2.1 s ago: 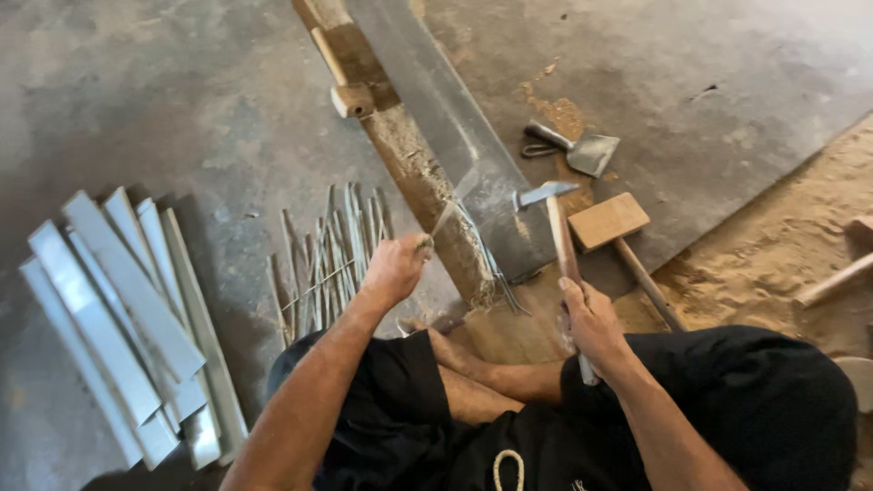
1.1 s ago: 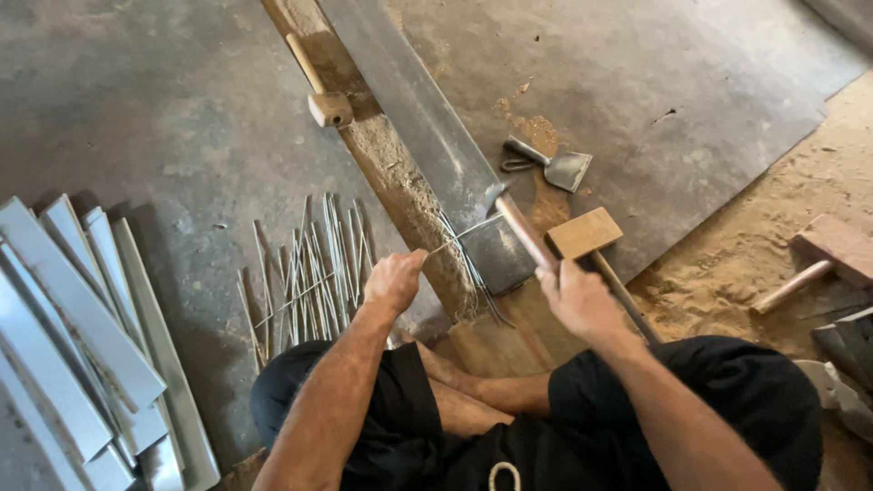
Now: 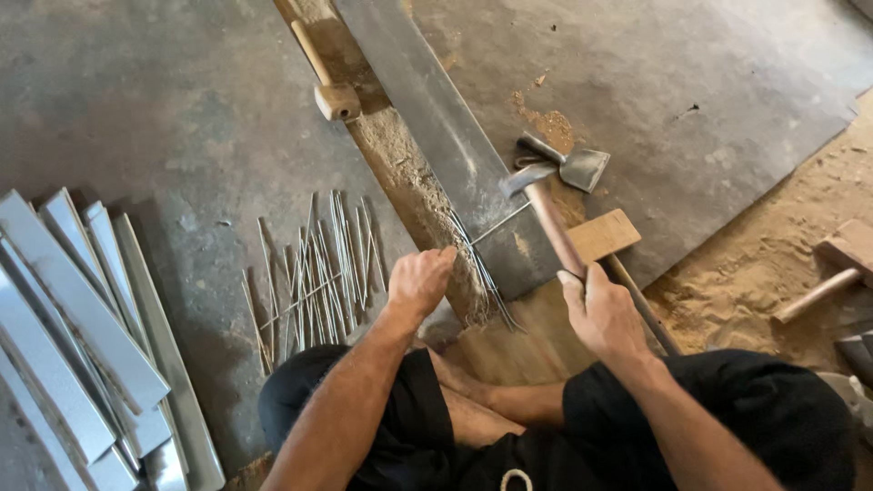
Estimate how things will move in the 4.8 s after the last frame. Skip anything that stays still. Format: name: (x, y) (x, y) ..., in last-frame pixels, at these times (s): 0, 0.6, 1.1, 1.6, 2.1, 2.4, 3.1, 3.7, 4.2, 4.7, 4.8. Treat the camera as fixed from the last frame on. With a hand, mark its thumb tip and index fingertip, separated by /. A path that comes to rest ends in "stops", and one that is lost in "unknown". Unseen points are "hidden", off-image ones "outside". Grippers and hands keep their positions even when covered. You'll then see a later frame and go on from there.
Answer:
metal hammer with wooden handle: (554, 229) (544, 240) (548, 240) (568, 219) (545, 210) (545, 214) (541, 261) (559, 248) (536, 237) (560, 202) (549, 208)
left hand: (438, 263)/(438, 264) (475, 273)/(468, 276) (484, 289)/(478, 287) (482, 287)/(482, 298) (478, 289)/(472, 292) (478, 286)/(469, 285) (483, 275)/(477, 275) (486, 281)/(477, 282) (486, 282)/(478, 288) (488, 290)/(478, 293) (488, 290)/(478, 294)
right hand: (563, 279)/(582, 282) (557, 285)/(571, 291) (561, 291)/(581, 296) (568, 255)/(579, 254) (556, 257)/(571, 266) (556, 260)/(575, 269) (559, 316)/(582, 319) (567, 296)/(579, 298) (554, 290)/(570, 301) (562, 249)/(582, 260) (557, 249)/(573, 259)

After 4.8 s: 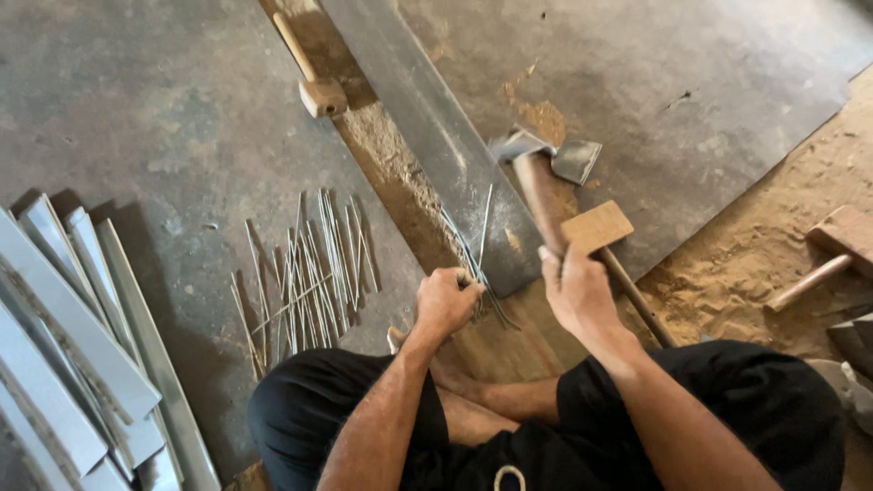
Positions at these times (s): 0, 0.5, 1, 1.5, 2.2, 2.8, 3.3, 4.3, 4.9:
metal hammer with wooden handle: (542, 202) (541, 207) (513, 208) (531, 192) (571, 189) (593, 178) (530, 230) (523, 263) (527, 264)
thin metal rod: (486, 229) (504, 270) (500, 250) (503, 247) (488, 237) (487, 236) (485, 233) (486, 224) (487, 223)
left hand: (482, 286)/(472, 289) (465, 282)/(462, 286) (480, 273)/(468, 244) (491, 296)/(492, 298) (482, 286)/(479, 289) (478, 287)/(473, 286) (478, 278)/(474, 281) (479, 265)/(477, 269) (474, 280)/(470, 282)
right hand: (550, 243)/(566, 253) (542, 258)/(563, 251) (505, 269)/(517, 268) (510, 245)/(525, 246) (576, 249)/(585, 248) (584, 236)/(592, 242) (549, 277)/(567, 283) (539, 307)/(559, 309) (541, 306)/(561, 311)

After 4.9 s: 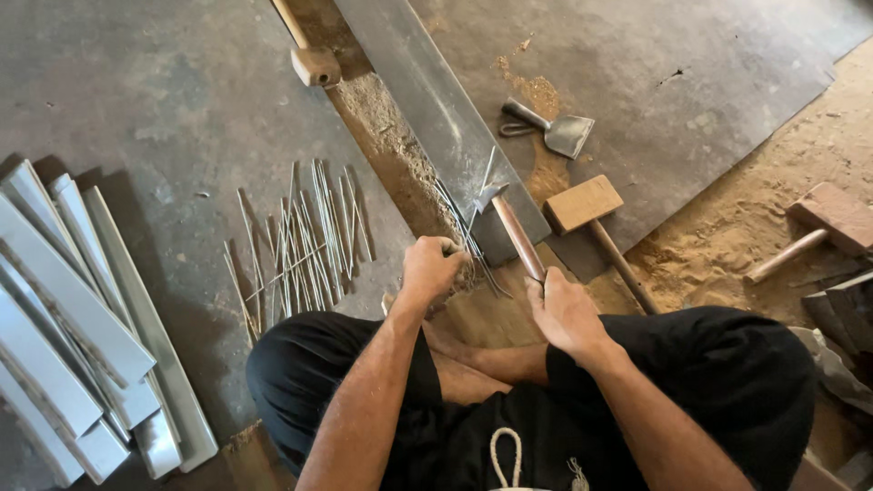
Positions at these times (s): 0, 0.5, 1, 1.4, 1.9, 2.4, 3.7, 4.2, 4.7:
metal hammer with wooden handle: (518, 239) (523, 226) (548, 201) (521, 189) (537, 150) (514, 176) (537, 241) (534, 239) (579, 183)
thin metal rod: (480, 199) (480, 187) (479, 189) (477, 192) (477, 195) (475, 197) (328, 209) stops
thin metal rod: hidden hidden hidden hidden hidden hidden hidden (424, 190) (458, 210)
left hand: (466, 254)/(462, 257) (476, 236)/(474, 241) (477, 243)/(475, 247) (477, 249)/(476, 252) (479, 252)/(479, 258) (479, 251)/(481, 257) (460, 247)/(453, 246) (418, 233)/(422, 228) (418, 233)/(422, 231)
right hand: (531, 279)/(551, 284) (537, 278)/(553, 280) (549, 242)/(563, 245) (537, 234)/(547, 243) (539, 202)/(549, 204) (529, 215)/(540, 216) (539, 275)/(543, 294) (535, 267)/(535, 290) (577, 236)/(588, 239)

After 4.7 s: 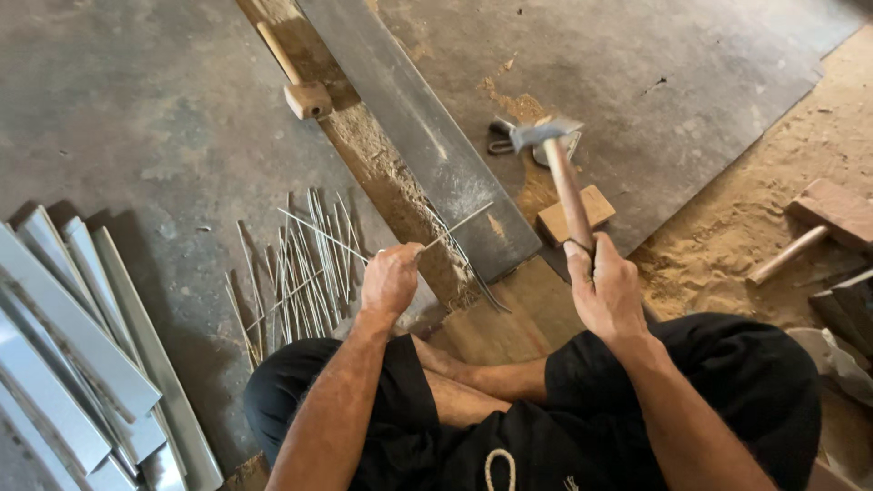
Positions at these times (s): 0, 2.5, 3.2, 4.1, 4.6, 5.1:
metal hammer with wooden handle: (569, 195) hidden (541, 214) (526, 238) (509, 210) (532, 185)
thin metal rod: (453, 228) hidden (469, 218) (482, 211) (495, 255) (473, 245)
left hand: (415, 253)/(420, 251) (447, 242)/(451, 239) (432, 249)/(433, 253) (445, 240)/(447, 245) (466, 259)/(460, 223) (468, 288)/(468, 289)
right hand: (571, 248)/(583, 250) (563, 235)/(581, 238) (574, 256)/(587, 256) (546, 275)/(567, 275) (498, 269)/(503, 256) (525, 230)/(540, 234)

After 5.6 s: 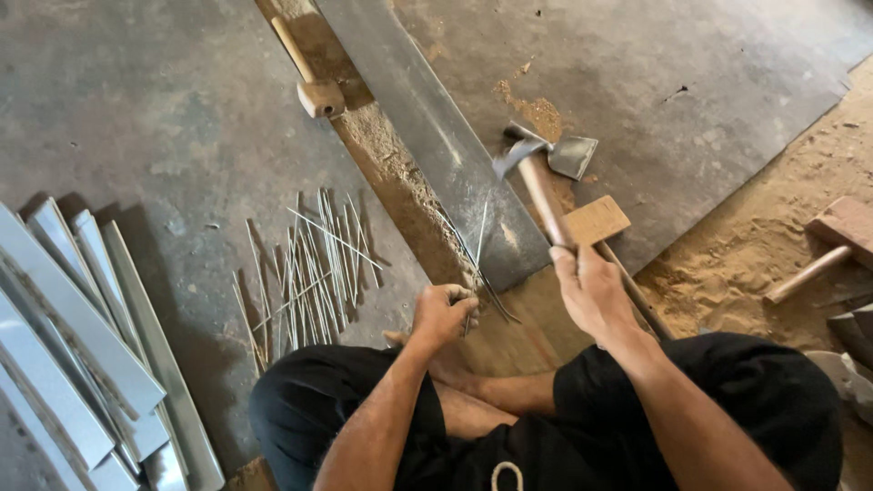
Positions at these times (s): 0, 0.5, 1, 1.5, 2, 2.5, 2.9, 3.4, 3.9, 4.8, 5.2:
metal hammer with wooden handle: (543, 205) (558, 214) (534, 229) (555, 242) (543, 231) (531, 197) (558, 279) (543, 284) (540, 279) (590, 208) (570, 222)
thin metal rod: (480, 248) (479, 251) (483, 250) (487, 244) (486, 241) (486, 224) hidden hidden hidden hidden hidden
thin metal rod: hidden hidden hidden hidden hidden hidden hidden hidden (434, 268) (475, 246) (475, 243)
left hand: (475, 298)/(475, 304) (475, 296)/(476, 302) (482, 278)/(483, 282) (486, 273)/(487, 277) (485, 271)/(486, 274) (489, 275)/(492, 281) (340, 254)/(332, 252) (484, 287)/(473, 280) (449, 278)/(451, 280) (453, 271)/(448, 267) (455, 270)/(450, 269)
right hand: (557, 257)/(568, 266) (552, 259)/(565, 261) (551, 273)/(566, 275) (558, 290)/(572, 289) (554, 284)/(565, 286) (548, 237)/(562, 246) (561, 295)/(560, 321) (548, 301)/(541, 327) (544, 295)/(538, 320) (594, 269)/(598, 266) (579, 270)/(590, 267)

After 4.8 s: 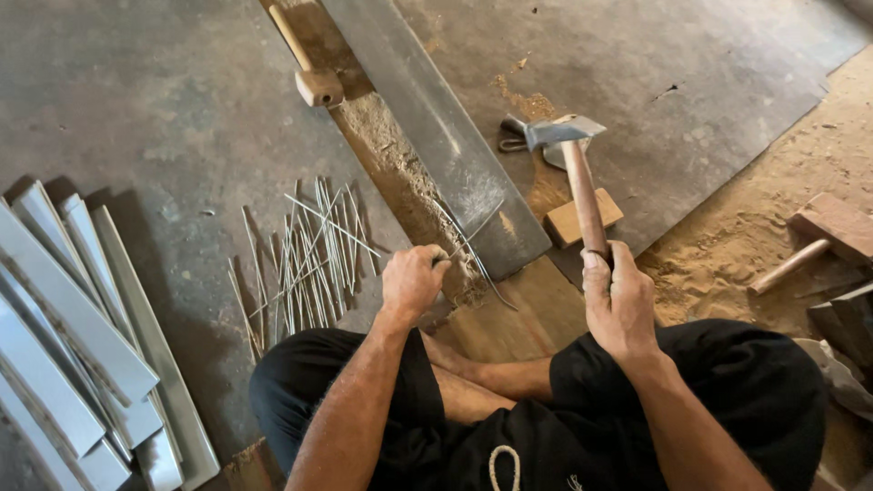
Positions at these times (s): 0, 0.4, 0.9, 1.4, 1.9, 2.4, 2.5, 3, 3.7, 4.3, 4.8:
metal hammer with wooden handle: (585, 199) (565, 214) (572, 208) (590, 199) (577, 210) (539, 231) (542, 234) (571, 206) (547, 237) (549, 223) (541, 188)
thin metal rod: (471, 237) (470, 234) (470, 230) (473, 227) (475, 229) (473, 229) (474, 230) (476, 226) (482, 219) (499, 253) (507, 233)
left hand: (449, 262)/(444, 258) (451, 261)/(446, 260) (447, 260)/(444, 260) (444, 258)/(441, 264) (436, 254)/(440, 258) (441, 254)/(440, 262) (443, 254)/(442, 260) (442, 253)/(444, 258) (441, 249)/(444, 253) (466, 262)/(476, 252) (499, 283)/(501, 275)
right hand: (588, 258)/(592, 256) (573, 260)/(583, 257) (572, 259)/(580, 257) (589, 254)/(593, 255) (578, 261)/(587, 261) (556, 275)/(571, 280) (555, 273)/(570, 278) (575, 259)/(588, 261) (558, 278)/(574, 275) (540, 273)/(558, 270) (509, 248)/(526, 243)

